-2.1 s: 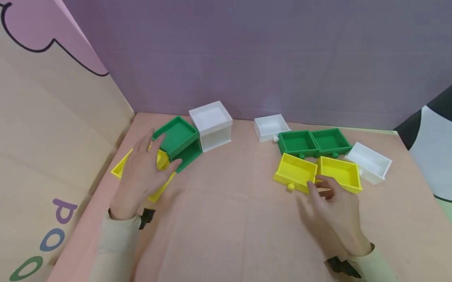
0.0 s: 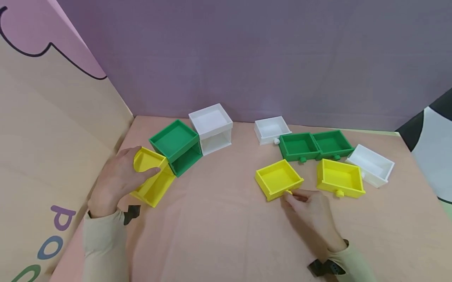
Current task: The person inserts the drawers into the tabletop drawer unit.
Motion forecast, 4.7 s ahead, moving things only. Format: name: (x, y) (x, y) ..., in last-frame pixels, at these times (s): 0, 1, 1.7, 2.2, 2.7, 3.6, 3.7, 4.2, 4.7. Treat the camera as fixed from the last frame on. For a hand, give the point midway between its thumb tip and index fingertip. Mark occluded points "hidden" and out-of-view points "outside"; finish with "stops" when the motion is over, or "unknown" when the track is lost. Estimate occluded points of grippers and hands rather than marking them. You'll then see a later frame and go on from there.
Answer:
yellow drawer with knob: (279, 179) (241, 189) (218, 194) (204, 196) (192, 198) (179, 197) (178, 197) (174, 194) (170, 194)
right hand: (291, 193) (260, 198) (239, 201) (224, 203) (215, 203) (202, 201) (201, 201) (197, 198) (194, 197)

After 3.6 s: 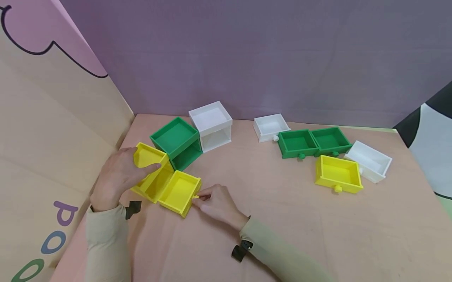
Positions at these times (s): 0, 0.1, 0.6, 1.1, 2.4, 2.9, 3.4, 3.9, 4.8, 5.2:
yellow drawer with knob: (179, 193) (178, 193) (175, 190) (171, 190) (168, 187) (165, 186) (162, 185) (160, 184) (156, 182) (155, 183)
right hand: (203, 197) (201, 197) (198, 194) (195, 194) (192, 193) (189, 192) (185, 189) (181, 187) (176, 184) (176, 185)

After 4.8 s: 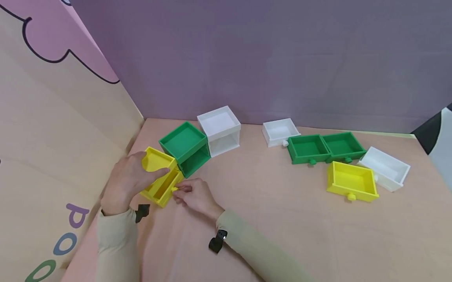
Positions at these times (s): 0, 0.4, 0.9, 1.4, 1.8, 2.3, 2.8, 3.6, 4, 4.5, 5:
left hand: (169, 162) (168, 164) (169, 161) (171, 160) (175, 164) (179, 168) stops
right hand: (184, 188) (184, 190) (187, 190) (205, 193) (228, 190) (256, 185) (285, 179) (340, 183) (353, 187) (357, 192) (355, 194)

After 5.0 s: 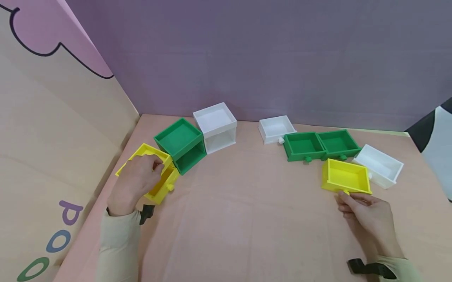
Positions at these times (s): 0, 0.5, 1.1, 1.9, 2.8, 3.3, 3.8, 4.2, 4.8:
yellow drawer with knob: (346, 177) (347, 177) (342, 175) (331, 175) (304, 176) (290, 178) (275, 181) (260, 185) (235, 194)
right hand: (349, 191) (348, 190) (351, 188) (342, 187) (314, 190) (301, 191) (288, 194) (275, 197) (252, 205)

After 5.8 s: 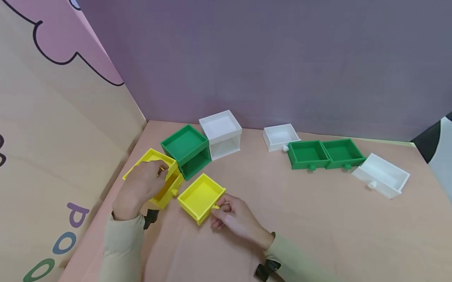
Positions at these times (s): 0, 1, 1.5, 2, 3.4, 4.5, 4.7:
yellow drawer with knob: (201, 198) (181, 195) (177, 193) (175, 192) (173, 188) (170, 187) (169, 186)
right hand: (222, 207) (205, 204) (202, 200) (199, 200) (199, 194) (195, 192) (193, 191)

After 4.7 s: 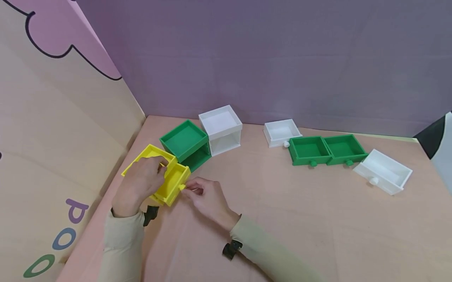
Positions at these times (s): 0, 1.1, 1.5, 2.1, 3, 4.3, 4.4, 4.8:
yellow drawer with knob: (168, 183) (161, 178) (160, 178) (161, 178) (168, 183) stops
left hand: (178, 167) (178, 167) (177, 167) (177, 166) (179, 166) (195, 152) (197, 152) (199, 150)
right hand: (193, 187) (183, 184) (182, 182) (183, 183) (194, 181) (244, 178) (247, 178) (266, 174)

